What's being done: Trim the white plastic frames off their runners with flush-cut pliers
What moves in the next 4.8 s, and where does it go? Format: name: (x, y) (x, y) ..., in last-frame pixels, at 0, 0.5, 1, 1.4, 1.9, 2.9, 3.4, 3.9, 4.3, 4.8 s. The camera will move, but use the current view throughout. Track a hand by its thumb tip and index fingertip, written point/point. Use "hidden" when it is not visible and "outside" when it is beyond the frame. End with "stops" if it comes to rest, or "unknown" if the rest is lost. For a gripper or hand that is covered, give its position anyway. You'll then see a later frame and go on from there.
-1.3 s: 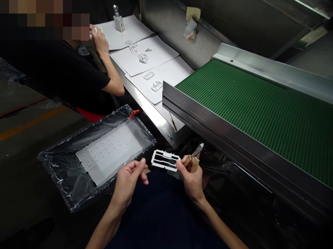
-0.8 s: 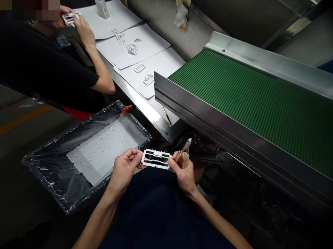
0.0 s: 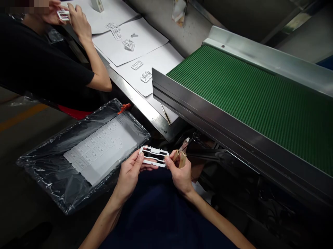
white slotted plastic frame: (154, 156) (154, 158) (154, 158) (153, 159) (153, 161) (153, 188) (154, 190) (154, 180) (155, 177) (156, 180)
flush-cut pliers with beige handles: (183, 149) (182, 150) (182, 150) (182, 150) (179, 149) (169, 174) (168, 176) (184, 164) (176, 163) (176, 164)
left hand: (144, 153)/(149, 147) (154, 160)/(148, 146) (144, 156)/(144, 148) (139, 159)/(140, 159) (140, 159)/(140, 159) (153, 177)/(155, 179) (157, 177)/(154, 184) (160, 170)/(163, 166) (152, 151)/(168, 165) (157, 153)/(173, 169)
right hand: (166, 156)/(170, 161) (167, 157)/(170, 162) (167, 158)/(169, 160) (167, 159)/(168, 159) (165, 160)/(168, 160) (183, 180)/(174, 168) (182, 174)/(179, 172) (191, 169)/(191, 169) (184, 167)/(181, 159) (185, 167)/(184, 163)

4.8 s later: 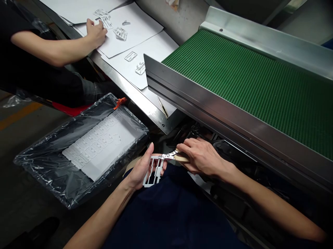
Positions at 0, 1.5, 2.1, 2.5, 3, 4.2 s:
white slotted plastic frame: (153, 172) (155, 167) (158, 167) (161, 162) (159, 162) (151, 149)
flush-cut pliers with beige handles: (174, 156) (168, 141) (165, 140) (171, 135) (175, 140) (172, 130)
left hand: (154, 145)/(170, 160) (154, 138)/(171, 146) (157, 137)/(173, 144) (163, 145)/(166, 146) (164, 148)/(164, 151) (151, 148)/(153, 146)
right hand: (182, 158)/(182, 154) (162, 159)/(164, 150) (159, 157)/(161, 149) (163, 150)/(168, 146) (165, 153)/(170, 150) (165, 134)/(167, 135)

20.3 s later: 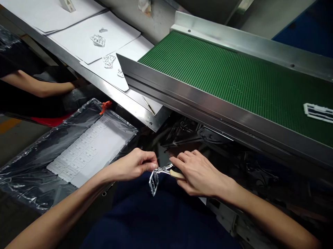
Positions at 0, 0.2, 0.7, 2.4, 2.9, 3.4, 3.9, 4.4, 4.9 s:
white slotted plastic frame: (153, 182) (155, 183) (158, 184) hidden hidden (203, 161) (170, 168) (172, 174) (170, 173)
flush-cut pliers with beige handles: (169, 170) (170, 171) (174, 172) hidden hidden outside (196, 172) (193, 174) (193, 173)
left hand: (157, 166)/(154, 171) (159, 167)/(154, 171) (165, 167)/(158, 171) unknown
right hand: (180, 178)/(174, 166) (180, 178)/(179, 169) (185, 176)/(185, 175) unknown

